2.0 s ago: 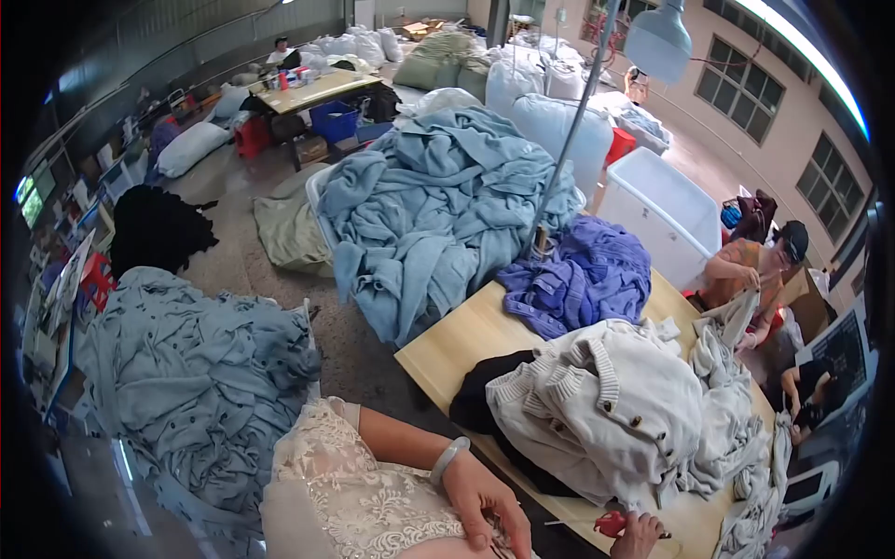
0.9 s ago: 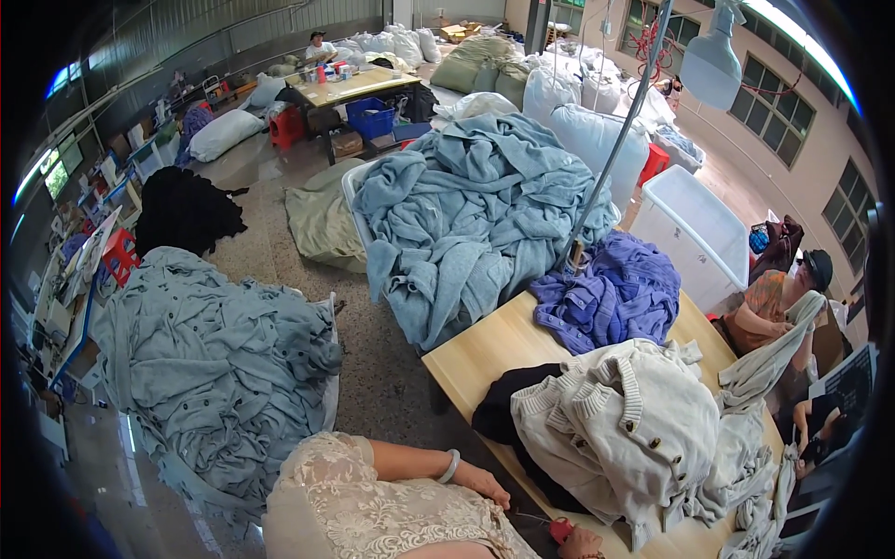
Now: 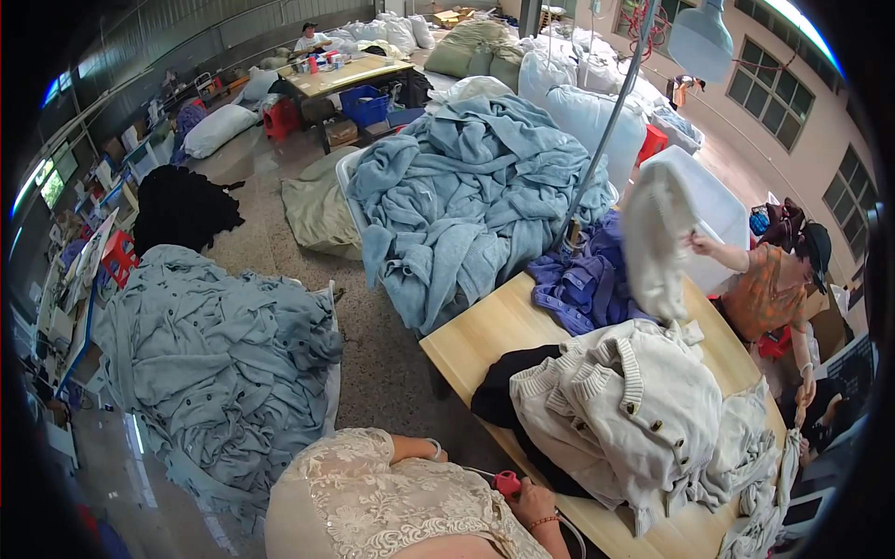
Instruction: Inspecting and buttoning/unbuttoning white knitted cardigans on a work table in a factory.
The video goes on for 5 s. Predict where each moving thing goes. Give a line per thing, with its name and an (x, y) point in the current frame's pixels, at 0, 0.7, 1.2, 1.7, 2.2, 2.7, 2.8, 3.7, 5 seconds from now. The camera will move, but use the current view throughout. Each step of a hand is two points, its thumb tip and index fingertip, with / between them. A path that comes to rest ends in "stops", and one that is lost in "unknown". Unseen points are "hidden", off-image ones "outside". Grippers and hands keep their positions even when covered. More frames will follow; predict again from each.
red air blow gun with hose: (508, 484) (507, 499) (506, 530) outside outside outside outside hidden hidden
white knitted cardigan with buttons: (629, 402) (629, 402) (629, 402) (629, 402) (629, 402) (629, 402) (629, 402) (651, 406) (626, 398)
left hand: (447, 476)/(441, 471) (427, 463)/(431, 464) (429, 455)/(432, 456) (443, 467)/(446, 460) (467, 510)/(465, 500) (502, 529)/(507, 521) (544, 520)/(553, 514) (654, 324)/(671, 323) (607, 379)/(603, 373)
right hand: (507, 499)/(524, 489) (514, 511)/(519, 509) (497, 543)/(502, 544) outside outside outside outside (739, 443)/(743, 430) (687, 420)/(697, 402)

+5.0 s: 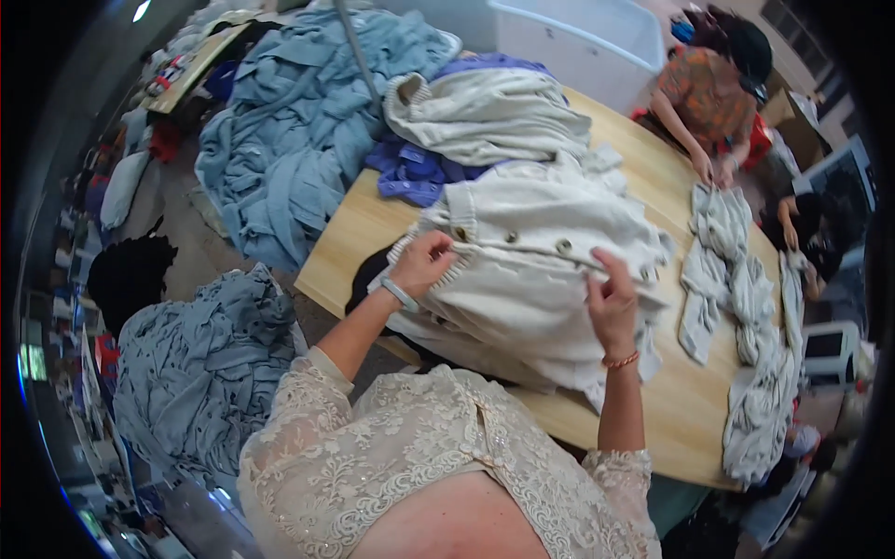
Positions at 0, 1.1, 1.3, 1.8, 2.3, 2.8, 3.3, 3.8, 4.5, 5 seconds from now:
white knitted cardigan with buttons: (529, 259) (549, 256) (546, 257) (546, 255) (533, 248) (520, 250) (533, 264) (544, 256) (544, 249) (534, 252)
left hand: (455, 257)/(451, 250) (470, 245)/(467, 237) (470, 252)/(468, 252) (464, 278)/(476, 264) (463, 260)/(466, 254) (465, 251)/(469, 229) (488, 288)/(495, 280) (511, 256)/(522, 254) (524, 272)/(523, 271) (516, 277)/(518, 269)
right hand: (591, 280)/(597, 255) (467, 282)/(470, 268) (470, 278)/(478, 253) (476, 279)/(485, 254) (488, 274)/(482, 254) (526, 281)/(525, 273) (509, 299)/(511, 292) (506, 297)/(508, 286) (522, 291)/(533, 264) (538, 287)/(526, 268)

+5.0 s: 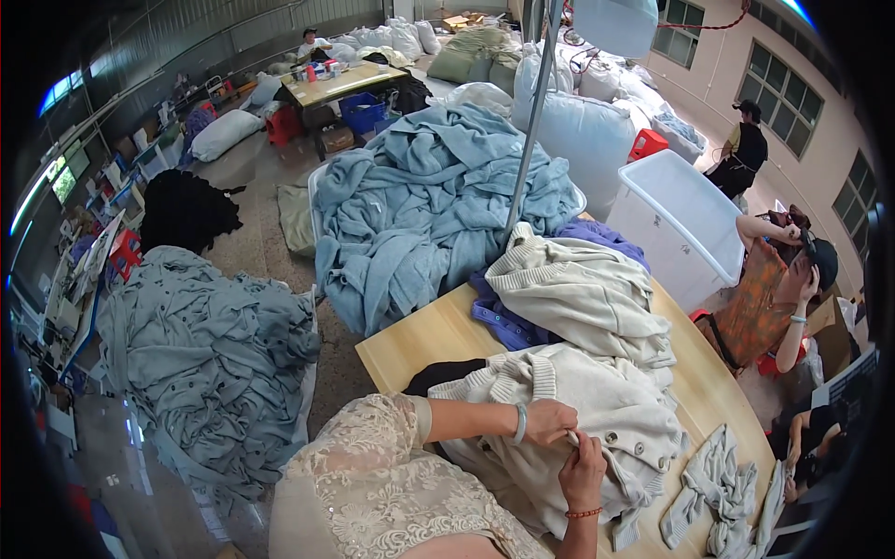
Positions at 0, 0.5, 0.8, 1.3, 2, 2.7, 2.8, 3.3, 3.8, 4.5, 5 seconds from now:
white knitted cardigan with buttons: (580, 419) (604, 424) (614, 430) (589, 420) (586, 420) (601, 432) (606, 433) (609, 438) (588, 428) (592, 429) (620, 444)
left hand: (562, 436)/(567, 430) (546, 428)/(544, 418) (588, 443)/(602, 441) (601, 455)/(600, 451) (590, 454)/(594, 451) (574, 455)/(582, 453) (593, 467)/(600, 466) (600, 470)/(596, 468) (595, 484)/(599, 479) (581, 476)/(584, 475) (598, 478)/(611, 478)
right hand: (579, 450)/(577, 432) (569, 457)/(575, 454) (580, 466)/(580, 465) (596, 468)/(603, 462) (602, 473)/(603, 456) (584, 491)/(589, 484) (580, 490)/(586, 484) (588, 487)/(606, 475) (594, 489)/(606, 473) (587, 495)/(588, 485) (586, 501)/(594, 497)

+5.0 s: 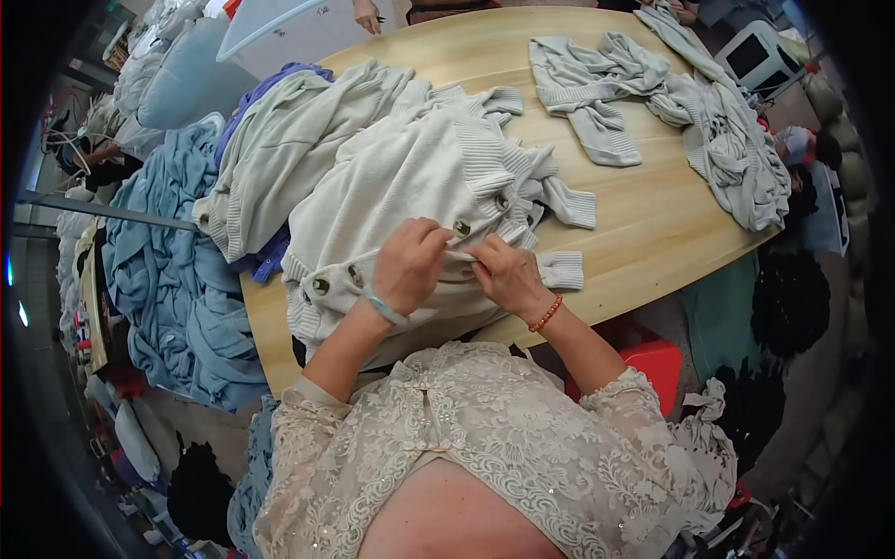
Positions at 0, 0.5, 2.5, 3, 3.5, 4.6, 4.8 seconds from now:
white knitted cardigan with buttons: (413, 203) (397, 211) (416, 211) (431, 200) (433, 201) (414, 222) (431, 230)
left hand: (439, 248)/(447, 234) (480, 234)/(474, 232) (488, 250)/(489, 242) (501, 241)/(494, 240) (479, 254)/(490, 245) (492, 261)/(496, 247) (416, 271)/(415, 227)
right hand: (473, 265)/(473, 255) (482, 257)/(481, 238) (498, 277)/(501, 268) (503, 265)/(506, 249) (505, 263)/(504, 243) (514, 274)/(511, 275) (608, 260)/(598, 258)

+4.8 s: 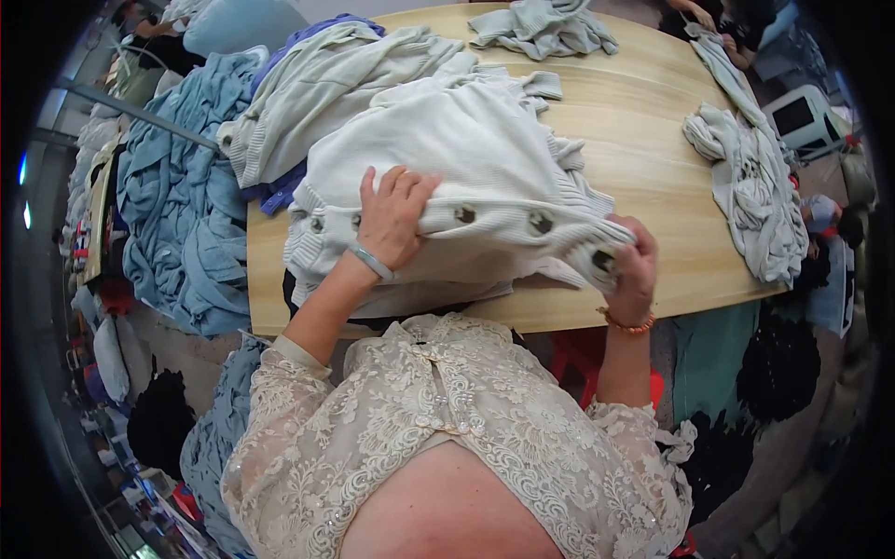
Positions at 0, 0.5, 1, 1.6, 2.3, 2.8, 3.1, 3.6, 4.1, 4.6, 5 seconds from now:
white knitted cardigan with buttons: (447, 189) (536, 195) (584, 239) (365, 79) (332, 97) stops
white knitted cardigan with buttons: hidden (396, 179) (396, 179) (396, 179) (382, 193) (409, 183) (416, 184) (408, 174) (385, 174) (389, 167) (393, 162)
left hand: (423, 224)/(432, 179) (580, 348)/(652, 308) (559, 307)/(586, 279) outside (301, 149)/(310, 140) (320, 228)/(316, 210) (313, 242)/(305, 229) (329, 188)/(327, 174) (317, 204)/(317, 200) (331, 164)/(338, 161) (338, 196)/(339, 193)
right hand: (617, 246)/(608, 243) (511, 256)/(522, 177) (595, 188)/(582, 178) (571, 194)/(571, 180) (551, 128)/(534, 108) (532, 150)/(542, 137) (499, 165)/(523, 151) (583, 116)/(593, 93) (332, 205)/(337, 199) (342, 212)/(340, 203) (343, 218)/(336, 202)

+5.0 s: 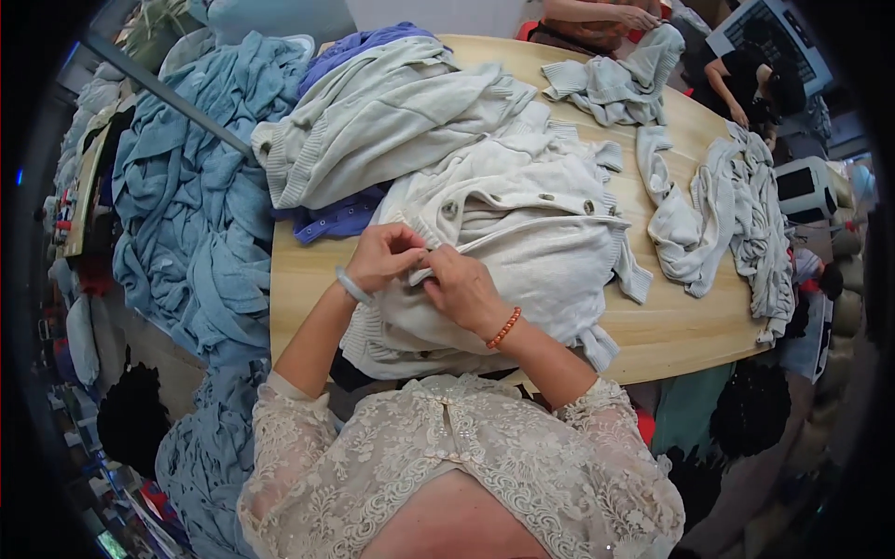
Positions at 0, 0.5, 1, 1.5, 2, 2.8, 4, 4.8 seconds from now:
white knitted cardigan with buttons: (503, 238) (528, 235) (503, 253) (505, 250) (524, 237) (489, 248) (534, 243) (531, 245)
left hand: (421, 254)/(420, 249) (422, 295)/(436, 267) (417, 272)/(426, 268) (433, 253)/(444, 238) (474, 258)/(469, 250) (470, 271)/(473, 261) (500, 261)/(498, 253) (483, 274)/(495, 265)
right hand: (430, 283)/(426, 265) (437, 287)/(445, 261) (453, 282)/(441, 266) (475, 278)/(478, 274) (477, 280)/(481, 265) (504, 277)/(488, 260) (512, 288)/(515, 277) (520, 285)/(518, 274)

